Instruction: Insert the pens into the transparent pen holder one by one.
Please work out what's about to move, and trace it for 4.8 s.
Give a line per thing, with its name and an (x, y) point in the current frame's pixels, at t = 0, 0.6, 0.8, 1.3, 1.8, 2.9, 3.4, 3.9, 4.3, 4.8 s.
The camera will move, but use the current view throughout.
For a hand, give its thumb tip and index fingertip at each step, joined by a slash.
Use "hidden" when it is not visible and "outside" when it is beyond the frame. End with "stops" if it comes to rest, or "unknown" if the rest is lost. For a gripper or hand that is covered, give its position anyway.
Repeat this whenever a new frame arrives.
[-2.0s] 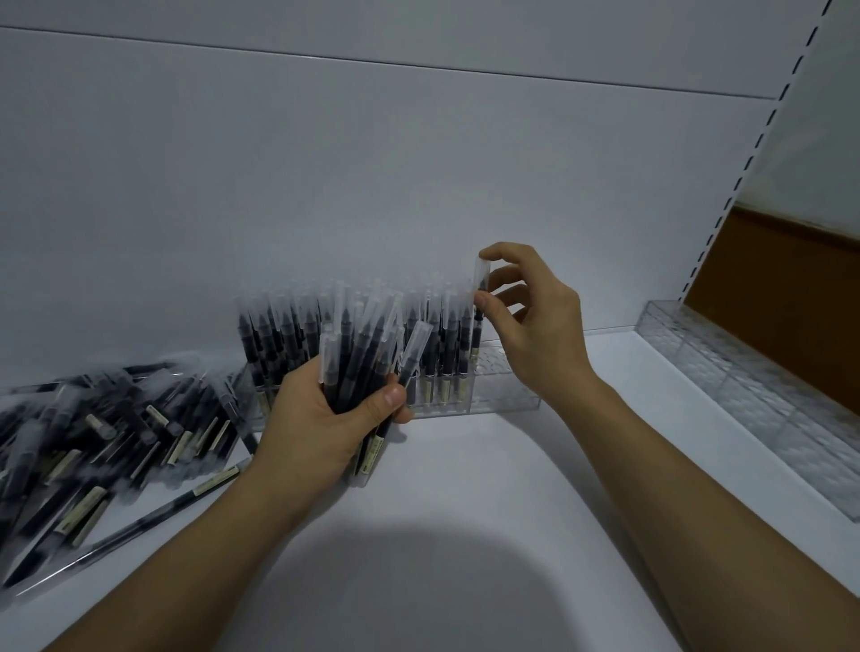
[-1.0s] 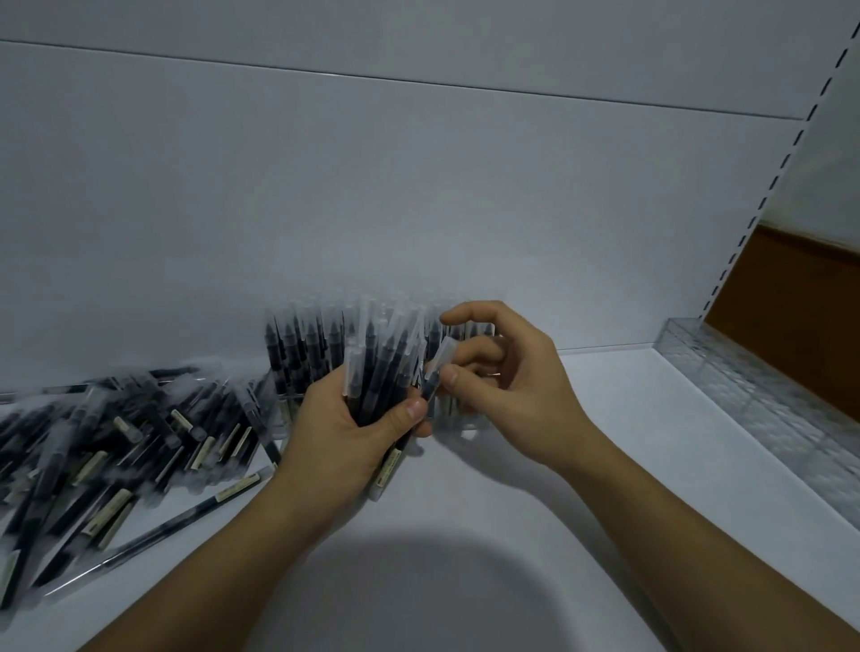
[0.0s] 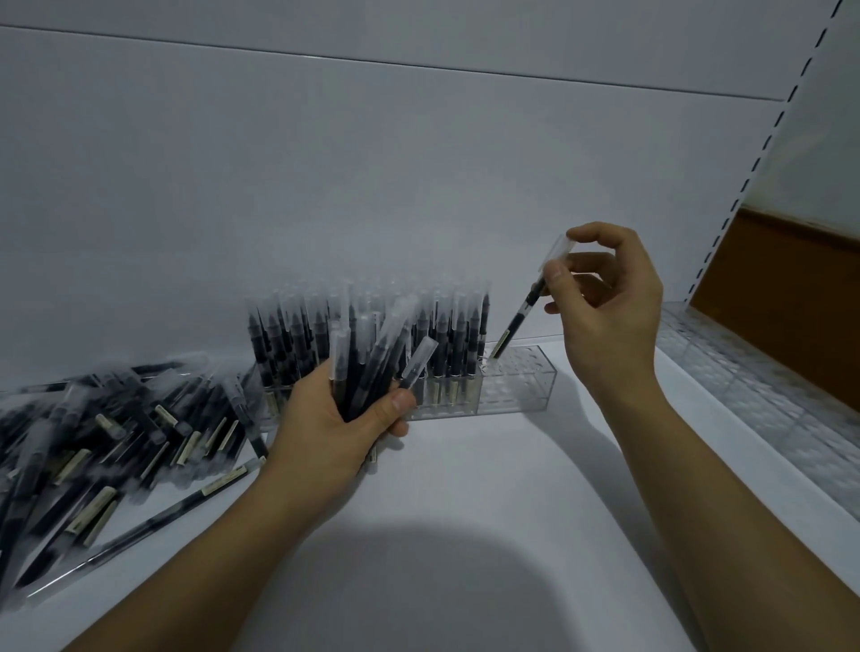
black pen with clear cap: (524, 307) (502, 319) (490, 335) (488, 345) hidden hidden hidden hidden hidden hidden
black pen with clear cap: hidden hidden hidden (405, 399) (407, 395) (522, 311) (494, 344) (489, 345) hidden hidden
black pen with clear cap: hidden hidden hidden hidden hidden (423, 368) (426, 368) (430, 366) (451, 349) (546, 298)
left hand: (408, 393)/(397, 380) (397, 396)/(396, 386) (406, 400)/(409, 377) (403, 396)/(401, 383) (408, 385)/(409, 378) (409, 397)/(404, 387) (411, 402)/(405, 384) (417, 396)/(407, 385) (412, 391)/(411, 386) (417, 404)/(425, 387)
right hand: (554, 263)/(571, 238) (514, 284)/(524, 255) (495, 300)/(499, 271) (493, 308)/(499, 281) (435, 345)/(445, 311) (547, 262)/(559, 245) (499, 305)/(504, 284) (500, 296)/(502, 282) (474, 311)/(494, 275) (575, 259)/(600, 230)

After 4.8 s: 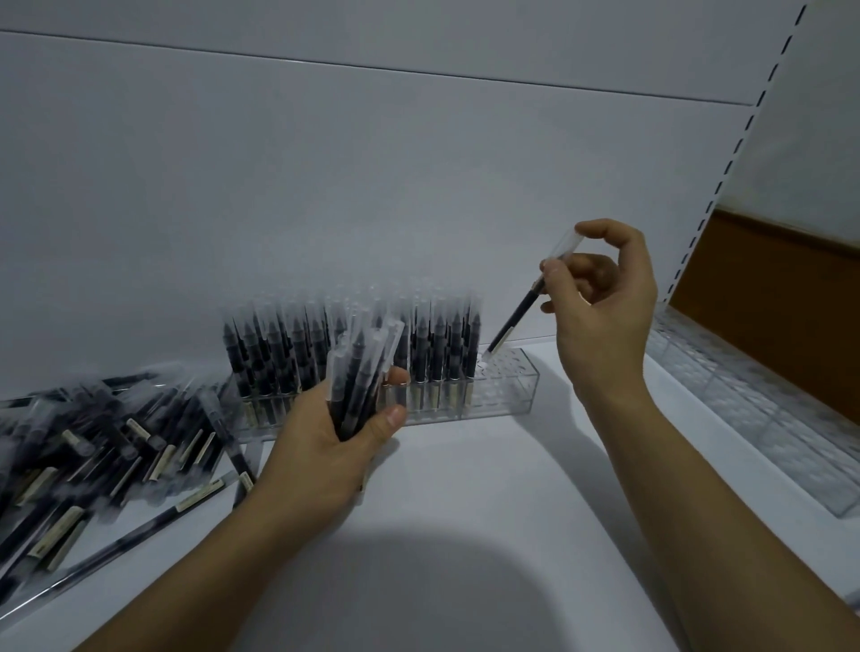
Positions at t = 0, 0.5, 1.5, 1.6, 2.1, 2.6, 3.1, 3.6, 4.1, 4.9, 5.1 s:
black pen with clear cap: (527, 301) (498, 319) hidden hidden hidden hidden hidden hidden hidden hidden hidden
black pen with clear cap: hidden (399, 405) (398, 395) (399, 397) (480, 350) (528, 314) (493, 335) (486, 342) hidden hidden hidden
black pen with clear cap: hidden hidden hidden hidden hidden (387, 404) (389, 401) (396, 404) (393, 411) (519, 311) (516, 310)
left hand: (398, 411)/(406, 393) (410, 421)/(391, 413) (398, 403)/(389, 406) (397, 403)/(388, 409) (386, 389)/(391, 378) (393, 404)/(399, 394) (382, 406)/(392, 391) (380, 401)/(389, 394) (383, 393)/(394, 394) (393, 409)/(392, 395) (388, 401)/(397, 390)
right hand: (554, 262)/(577, 233) (513, 289)/(526, 254) (438, 337)/(450, 307) (429, 347)/(442, 310) (518, 282)/(532, 270) (564, 261)/(578, 250) (505, 289)/(509, 276) (498, 296)/(505, 275) (423, 358)/(426, 326) (546, 261)/(557, 246) (537, 263)/(548, 245)

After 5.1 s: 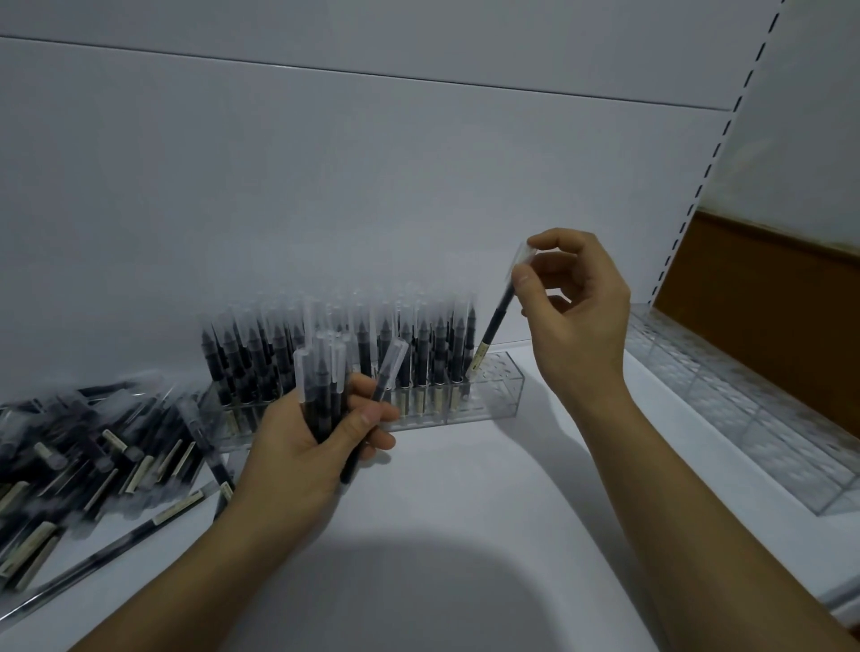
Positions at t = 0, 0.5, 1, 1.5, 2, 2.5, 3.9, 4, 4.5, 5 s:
bunch of black pens: (325, 401) (333, 401) (332, 404) (329, 403) (333, 403) (335, 401) (353, 405) (352, 404) (341, 403) (354, 411)
black pen with clear cap: (499, 315) (489, 321) (475, 343) (471, 356) hidden hidden hidden hidden hidden hidden
black pen with clear cap: (372, 413) (376, 410) (382, 420) (381, 418) (410, 389) (506, 315) hidden hidden hidden hidden
black pen with clear cap: hidden hidden hidden hidden hidden hidden (390, 406) (393, 405) (394, 398) (502, 303)
black pen with clear cap: hidden hidden hidden hidden hidden hidden (368, 378) (365, 377) (357, 371) (385, 379)
left hand: (370, 407)/(380, 397) (367, 403)/(379, 394) (370, 410)/(382, 399) (366, 409)/(379, 396) (371, 397)/(395, 395) (376, 406)/(380, 416) (378, 410)/(395, 410) (379, 410)/(385, 400) (380, 396)/(392, 387) (385, 412)/(401, 403)
right hand: (519, 267)/(530, 249) (503, 278)/(510, 256) (480, 304)/(482, 282) (474, 312)/(478, 292) (428, 333)/(440, 300) (531, 269)/(549, 245) (502, 293)/(505, 270) (506, 286)/(513, 269) (417, 345)/(427, 300) (541, 251)/(531, 248)

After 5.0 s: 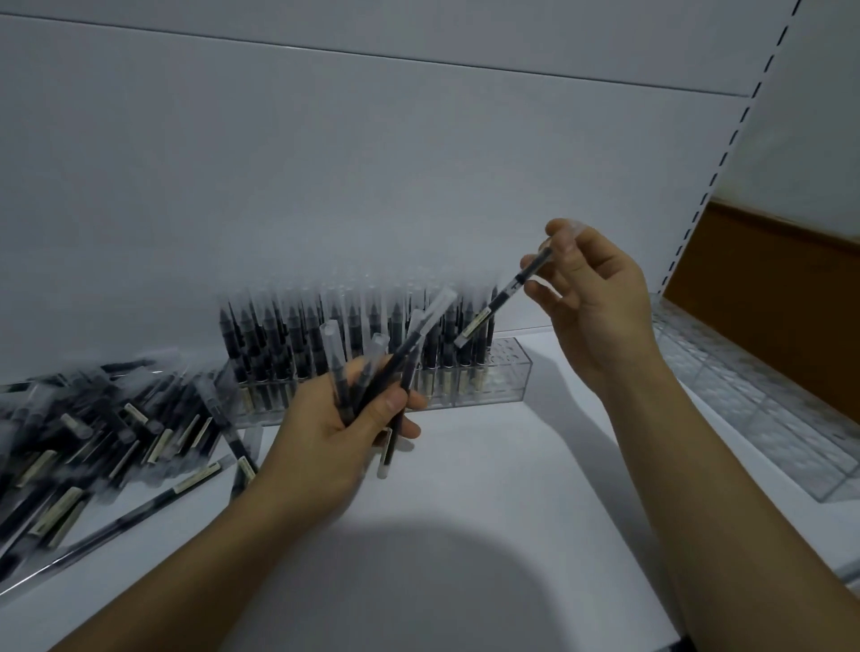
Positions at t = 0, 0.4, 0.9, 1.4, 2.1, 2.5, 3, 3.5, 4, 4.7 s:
bunch of black pens: (365, 390) (364, 393) (368, 394) (367, 393) (357, 384) (361, 390) (362, 387) (346, 383) (350, 385) (354, 386)
black pen with clear cap: (512, 288) (534, 292) (500, 326) (498, 329) hidden hidden hidden hidden hidden hidden
black pen with clear cap: (402, 394) (401, 395) (403, 397) (403, 397) (396, 390) (424, 367) (544, 303) (528, 298) (529, 302) (502, 336)
black pen with clear cap: (396, 359) (395, 362) (399, 365) (399, 363) (387, 353) (396, 350) (410, 367) (408, 363) (412, 364) (414, 369)
left hand: (396, 391)/(411, 383) (393, 389)/(411, 388) (394, 395)/(415, 396) (392, 393)/(413, 399) (389, 377)/(408, 385) (394, 372)/(417, 362) (387, 387)/(389, 399) (376, 373)/(384, 396) (380, 371)/(389, 408) (382, 375)/(394, 397)
right hand: (552, 236)/(542, 232) (552, 246)/(567, 245) (490, 287)/(502, 274) (493, 288)/(499, 281) (419, 333)/(425, 303) (451, 322)/(451, 286) (580, 251)/(584, 234) (558, 241)/(560, 228) (551, 257)/(556, 232) (514, 299)/(505, 279)

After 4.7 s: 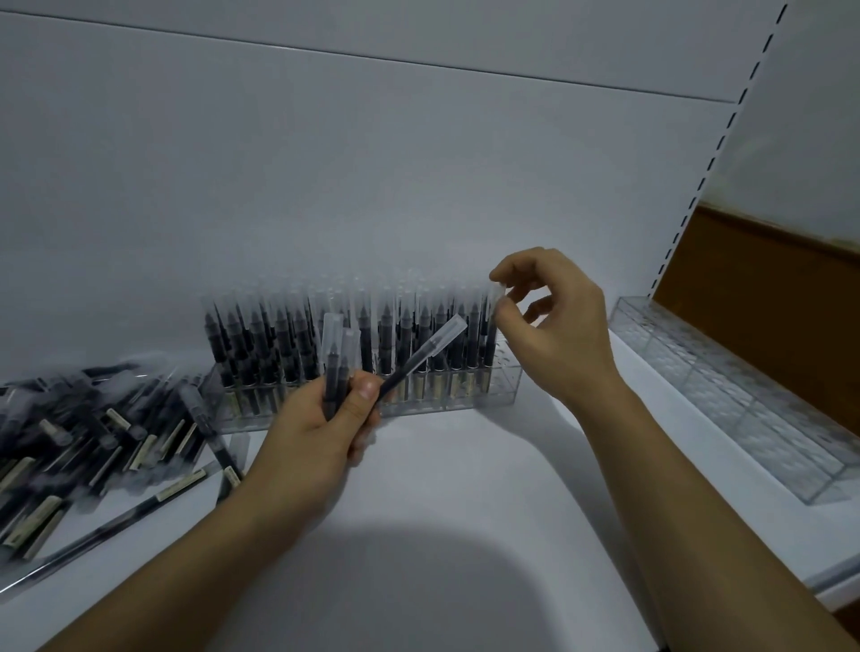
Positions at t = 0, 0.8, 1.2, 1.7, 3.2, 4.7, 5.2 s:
bunch of black pens: (343, 390) (363, 383) (393, 386) (382, 386) (386, 379) hidden hidden
black pen with clear cap: (403, 372) (486, 324) (536, 290) (535, 298) hidden hidden hidden
black pen with clear cap: hidden hidden (398, 393) (390, 396) (398, 382) (527, 304) (505, 329)
left hand: (370, 379)/(383, 401) (379, 402)/(367, 397) (384, 414)/(393, 399) (381, 409)/(394, 397) (380, 398)/(397, 386) (385, 407)/(405, 371) (387, 406)/(408, 371)
right hand: (505, 302)/(495, 282) (504, 258)/(515, 238) (564, 235)/(593, 226) (557, 262)/(571, 239) (479, 296)/(485, 276) (550, 255)/(560, 243) (510, 283)/(516, 269)

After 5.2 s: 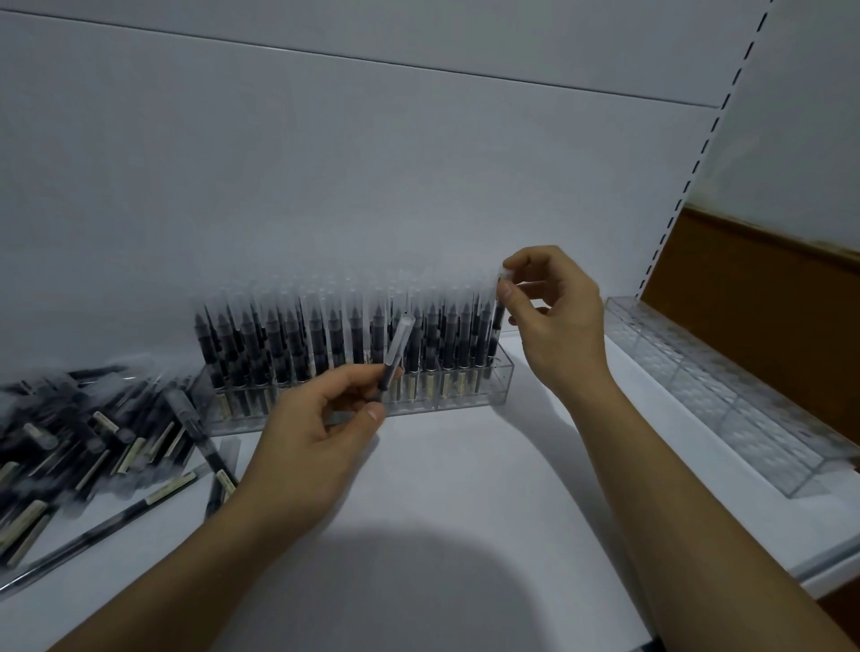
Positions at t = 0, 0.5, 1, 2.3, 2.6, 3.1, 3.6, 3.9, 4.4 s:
transparent pen holder with pens: (357, 393) (357, 393) (357, 393) (361, 392) (362, 381) (367, 373) (385, 373) (412, 364) (394, 350)
black pen with clear cap: (383, 383) (395, 376) (452, 348) (499, 334) hidden hidden hidden hidden hidden
left hand: (380, 406)/(400, 371) (386, 411)/(395, 377) (378, 399)/(396, 370) (387, 436)/(395, 374) (377, 432)/(394, 354) (404, 426)/(407, 371) (431, 434)/(440, 379) (443, 425)/(456, 385) (422, 400)/(418, 329)
right hand: (501, 284)/(507, 270) (439, 319)/(440, 292) (477, 281)/(488, 252) (503, 291)/(501, 280) (496, 292)/(503, 263) (504, 291)/(516, 259) (507, 323)/(518, 284) (509, 339)/(518, 311) (481, 349)/(498, 293)

